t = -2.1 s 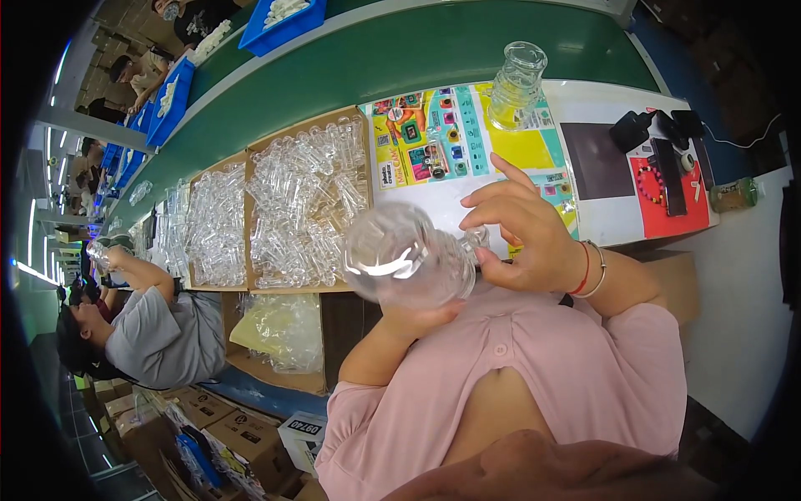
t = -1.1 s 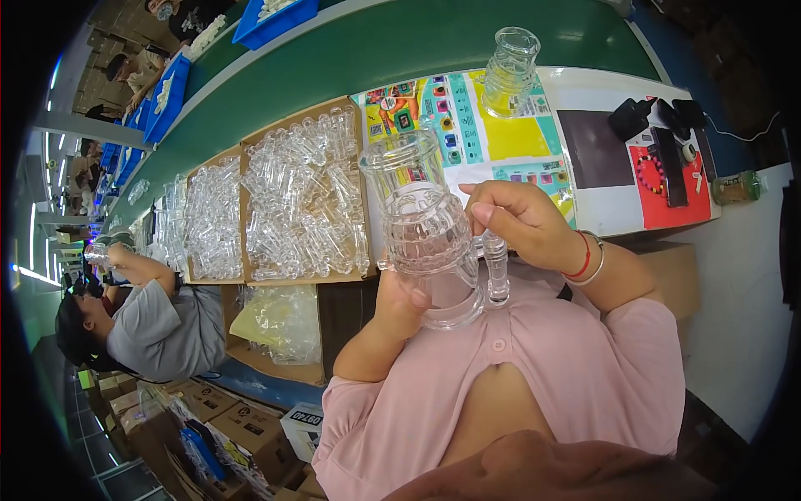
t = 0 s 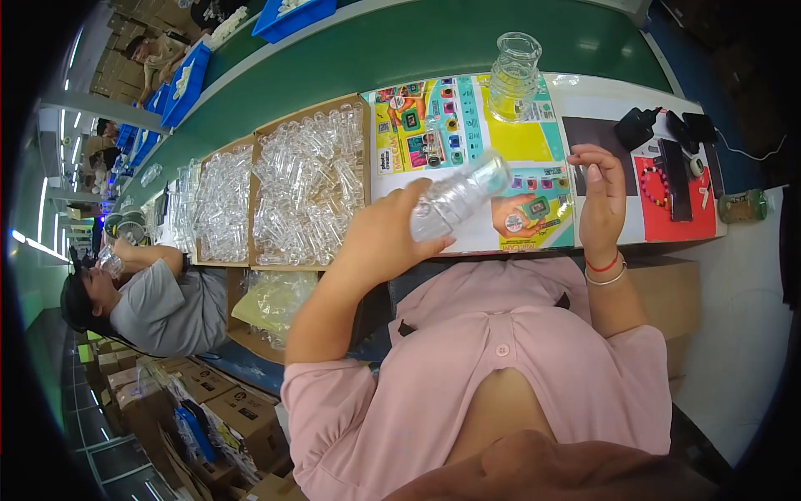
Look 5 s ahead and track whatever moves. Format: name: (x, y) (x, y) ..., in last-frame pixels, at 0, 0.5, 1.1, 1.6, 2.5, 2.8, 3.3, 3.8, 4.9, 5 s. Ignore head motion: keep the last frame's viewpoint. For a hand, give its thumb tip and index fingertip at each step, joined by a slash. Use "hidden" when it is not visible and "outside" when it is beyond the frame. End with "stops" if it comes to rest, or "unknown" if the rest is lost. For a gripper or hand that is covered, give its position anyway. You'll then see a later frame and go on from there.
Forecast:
clear plastic vase-shaped cup: (456, 200) (447, 221) (392, 208) (324, 228) (373, 226) (387, 230) (468, 286) (490, 278) (373, 29) (372, 29)
clear plastic handle: hidden (500, 247) (402, 255) (349, 259) (371, 263) (379, 264) (414, 296) hidden hidden hidden
clear plastic handle: (433, 115) (433, 115) (433, 115) (425, 120) (462, 214) (466, 222) (523, 272) (535, 290) (404, 40) (394, 37)
left hand: (444, 240)/(422, 186) (453, 294)/(424, 207) (411, 291)/(369, 225) (360, 260)/(354, 215) (428, 262)/(389, 203) (437, 264)/(394, 203) (457, 322)/(442, 239) (473, 322)/(464, 243) (398, 61)/(360, 44) (391, 48)/(360, 34)
right hand: (594, 168)/(580, 158) (514, 238)/(502, 217) (442, 278)/(440, 200) (424, 138)/(441, 111) (492, 181)/(455, 182) (491, 206)/(464, 198) (523, 214)/(462, 194) (509, 214)/(469, 232) (563, 211)/(561, 195) (554, 214)/(554, 197)

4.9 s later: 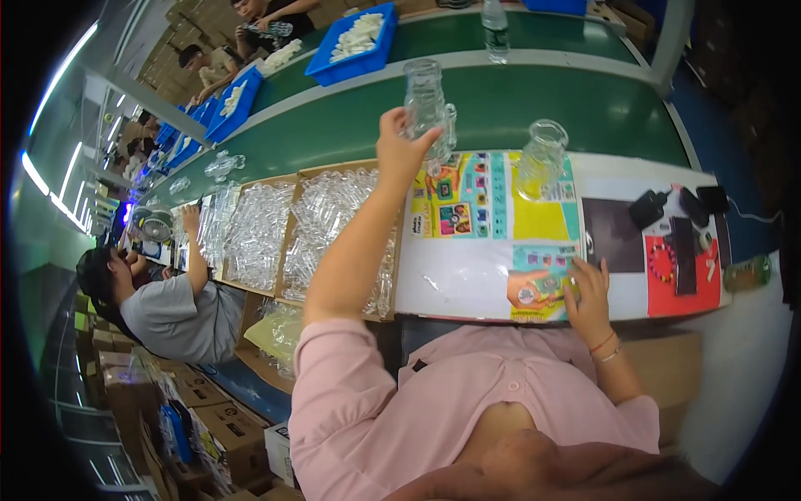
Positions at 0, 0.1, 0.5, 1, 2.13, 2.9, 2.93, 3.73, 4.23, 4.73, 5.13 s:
clear plastic vase-shaped cup: (425, 110) (420, 104) (402, 104) (389, 117) stops
clear plastic handle: (451, 127) (440, 116) (423, 112) (406, 122) stops
clear plastic handle: hidden hidden hidden hidden (467, 266) (479, 258) (479, 257) (512, 282) (510, 289) stops
black glue bottle: (647, 208) (647, 208) (647, 208) (647, 208) (648, 204) (594, 271) (592, 271) (601, 269) (560, 330) (559, 344) (565, 331)
left hand: (442, 134)/(409, 111) (436, 117)/(409, 99) (417, 124)/(403, 105) (255, 210)/(244, 200) (443, 273)/(437, 248) (472, 275)/(475, 247) (470, 275)/(474, 248) (497, 310)/(488, 280) (491, 318)/(479, 293) stops
right hand: (573, 286)/(573, 271) (565, 288)/(567, 273) (574, 284)/(574, 275) (574, 284)/(574, 275) (638, 208)/(654, 203) (591, 287)/(603, 254) (590, 289)/(601, 254) (651, 245)/(625, 217) (590, 335)/(597, 280) (579, 353)/(594, 295) (586, 337)/(597, 276)

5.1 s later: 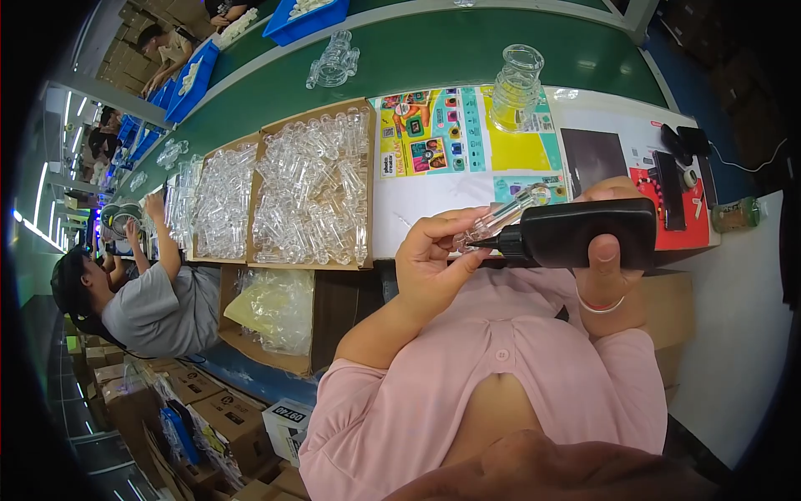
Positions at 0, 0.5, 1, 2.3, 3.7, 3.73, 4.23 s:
clear plastic handle: (502, 217) (494, 218) (481, 224) (482, 242) (479, 229) (479, 222) (394, 125)
black glue bottle: (579, 234) (578, 244) (568, 288) (556, 319) (592, 228) (598, 210) (580, 164)
left hand: (483, 253)/(467, 224) (478, 255)/(466, 225) (474, 249)/(468, 219) (473, 261)/(453, 224) (474, 240)/(458, 205) (473, 230)/(458, 197) (431, 158)/(408, 131)
right hand: (599, 248)/(597, 187) (595, 250)/(595, 203) (552, 316)/(583, 266) (549, 360)/(581, 329) (617, 240)/(609, 197) (629, 207)/(609, 178) (598, 149)/(587, 155)

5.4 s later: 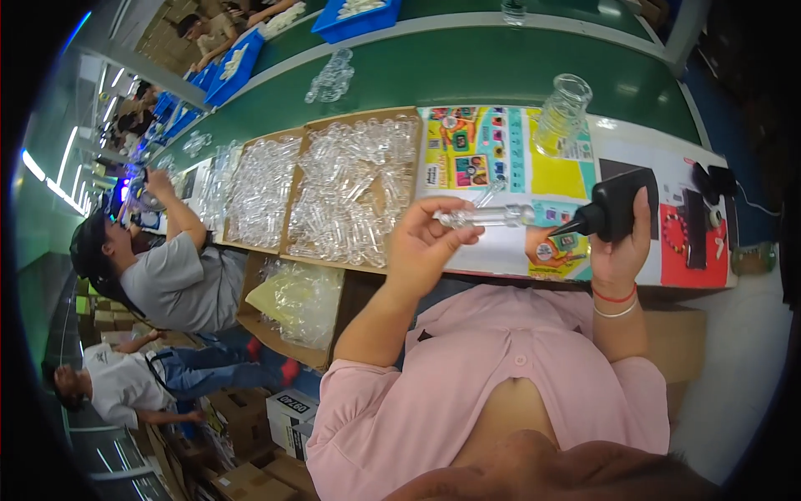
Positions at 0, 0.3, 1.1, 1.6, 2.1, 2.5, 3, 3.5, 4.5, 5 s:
clear plastic handle: (486, 217) (530, 232) (530, 233) (532, 238) (514, 236) (520, 253) (511, 268) (519, 251) (535, 244) (554, 227)
black glue bottle: (613, 207) (612, 263) (601, 281) (604, 259) (596, 288) (593, 311) (597, 325) (575, 337) (684, 171) (657, 164)
left hand: (467, 227)/(457, 202) (509, 266)/(495, 235) (508, 267)/(499, 241) (510, 268)/(501, 243) (506, 261)/(501, 239) (509, 273)/(502, 238) (506, 290)/(502, 246) (506, 275)/(489, 245) (521, 227)/(520, 204) (555, 207)/(558, 202)
right hand: (647, 192)/(629, 184) (637, 277)/(632, 225) (602, 295)/(620, 252) (621, 270)/(621, 224) (585, 299)/(610, 260) (577, 336)/(607, 302) (593, 361)/(624, 317) (572, 343)/(598, 338) (689, 182)/(688, 170) (653, 167)/(666, 163)

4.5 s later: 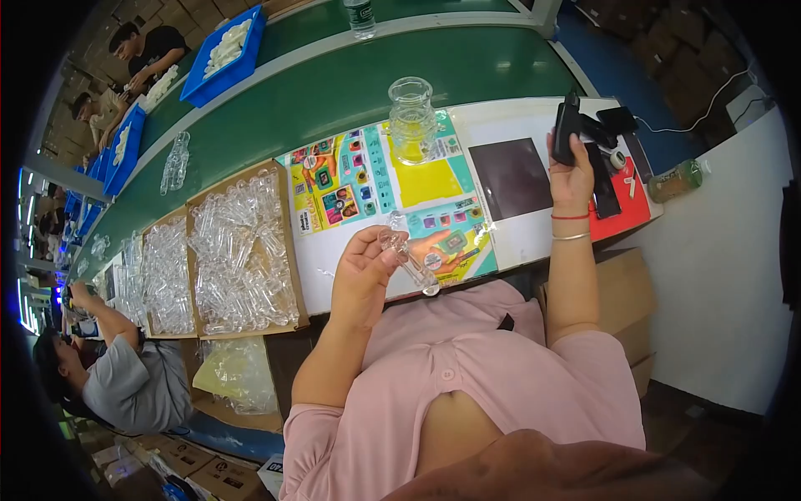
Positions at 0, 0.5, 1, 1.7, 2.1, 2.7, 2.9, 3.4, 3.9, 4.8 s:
clear plastic vase-shaped cup: (413, 120) (413, 120) (413, 120) (415, 132) (403, 224) (394, 255) (405, 279) (444, 345) (346, 265) (349, 274)
clear plastic handle: (399, 225) (399, 225) (399, 225) (399, 225) (399, 225) (399, 225) (399, 225) (399, 225) (399, 225) (423, 246)
clear plastic handle: (412, 263) (428, 239) (456, 227) (514, 212) (474, 245) (462, 277) (471, 294) hidden hidden (326, 311)
black glue bottle: (567, 129) (538, 131) stops
left hand: (390, 252)/(385, 229) (422, 219)/(427, 211) (453, 213)/(450, 213) (428, 161)/(402, 125) (416, 276)/(388, 207) (402, 310)/(393, 233) (424, 342)/(406, 252) (441, 373)/(429, 307) (340, 336)/(293, 277) (364, 308)/(326, 258)
right hand: (575, 138)/(572, 126) (533, 136)/(548, 126) (518, 211)/(535, 174) (532, 201)/(529, 176) (482, 244)/(477, 203) (470, 290)/(457, 246) (537, 257)/(459, 211) (450, 326)/(420, 289) (380, 319)/(378, 248) (425, 263)/(414, 244)

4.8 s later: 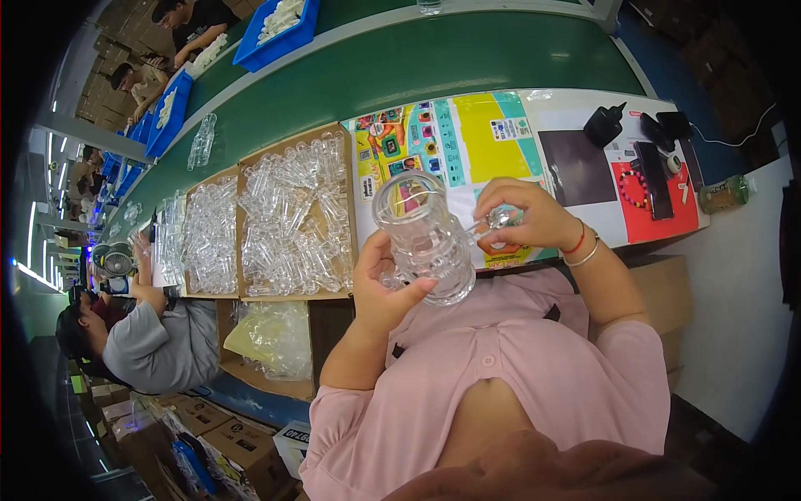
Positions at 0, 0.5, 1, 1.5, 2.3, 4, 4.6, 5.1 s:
clear plastic vase-shaped cup: (425, 240) (462, 241) (480, 270) (513, 307) (482, 238) (357, 69) (437, 85) (437, 85)
clear plastic handle: (496, 222) (509, 241) (541, 268) (542, 257) (545, 238) (382, 67) (469, 83) (469, 83)
clear plastic handle: (392, 278) (423, 280) (452, 300) (480, 319) (452, 273) hidden hidden (420, 102)
brown cardboard box with flaps: (663, 294) (663, 294) (663, 294) (663, 294) (663, 294) (663, 294) (712, 370) (632, 344)
left hand: (433, 278)/(396, 223) (463, 285)/(429, 223) (473, 317)/(459, 242) (485, 348)/(485, 290) (475, 289)/(438, 219) (339, 65)/(314, 58) (578, 288)/(600, 291) (598, 268)/(619, 258)
right hand: (493, 240)/(485, 219) (504, 268)/(493, 230) (584, 206)/(502, 180) (521, 262)/(496, 266) (538, 260)/(533, 234) (612, 286)/(621, 273) (637, 306)/(644, 292) (594, 397)/(601, 393)

